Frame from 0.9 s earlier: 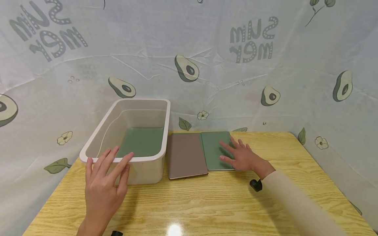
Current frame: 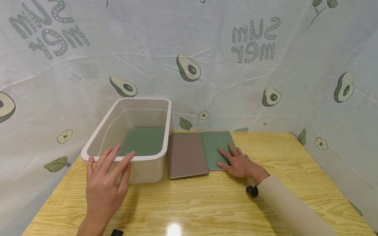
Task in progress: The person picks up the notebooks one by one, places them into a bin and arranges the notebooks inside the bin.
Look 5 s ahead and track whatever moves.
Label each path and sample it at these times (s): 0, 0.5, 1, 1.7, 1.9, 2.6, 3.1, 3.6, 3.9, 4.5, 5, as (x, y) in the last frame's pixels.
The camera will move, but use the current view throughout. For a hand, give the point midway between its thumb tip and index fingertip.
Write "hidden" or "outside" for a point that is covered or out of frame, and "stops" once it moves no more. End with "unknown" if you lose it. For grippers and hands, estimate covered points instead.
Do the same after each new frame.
green notebook: (220, 150) (220, 150) (220, 150) (220, 150) (220, 150) (221, 151) (221, 150) (222, 148) (223, 146) (224, 145) (224, 143)

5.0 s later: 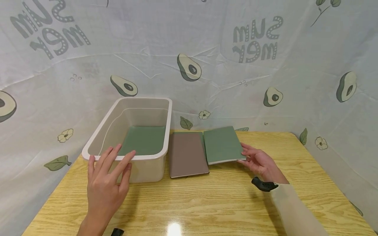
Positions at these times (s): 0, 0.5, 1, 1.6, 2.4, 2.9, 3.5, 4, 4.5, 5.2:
green notebook: (223, 144) (223, 136) (224, 123) (225, 114) (222, 108) (219, 106) (213, 103) (206, 101) (195, 100) (173, 102)
right hand: (237, 147) (238, 138) (240, 128) (243, 119) (241, 112) (237, 111) (231, 108) (224, 105) (212, 104) (191, 104)

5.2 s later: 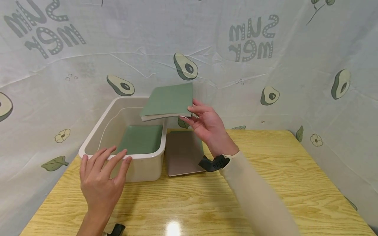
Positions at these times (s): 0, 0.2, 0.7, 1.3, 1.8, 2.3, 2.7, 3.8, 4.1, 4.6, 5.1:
green notebook: (169, 101) (165, 103) (154, 107) (136, 108) (130, 111) (131, 114) (133, 124) (139, 140) stops
right hand: (188, 103) (181, 104) (168, 106) (149, 107) (143, 110) (143, 112) (140, 118) (139, 115) (145, 114) (137, 113) (133, 129)

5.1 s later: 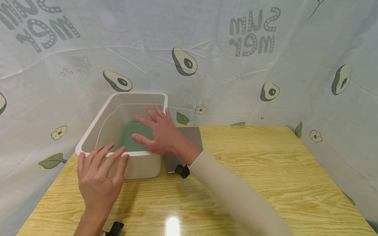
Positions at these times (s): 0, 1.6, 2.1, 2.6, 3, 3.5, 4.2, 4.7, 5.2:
brown notebook: (191, 136) (191, 136) (191, 136) (191, 136) (191, 136) (191, 136) (191, 136) (182, 150) (182, 150)
right hand: (131, 126) (184, 126) (186, 126) unknown

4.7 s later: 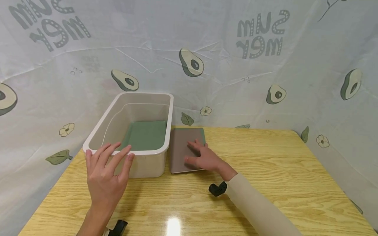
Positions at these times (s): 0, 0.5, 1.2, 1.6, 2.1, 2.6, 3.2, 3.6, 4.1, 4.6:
brown notebook: (187, 151) (186, 151) (186, 150) (186, 150) (187, 149) (186, 149) (186, 150) (188, 149) (194, 142) (199, 132)
right hand: (183, 150) (192, 136) (209, 135) (210, 132) (201, 137) (199, 142) (199, 144) (200, 143) (207, 138) (214, 128)

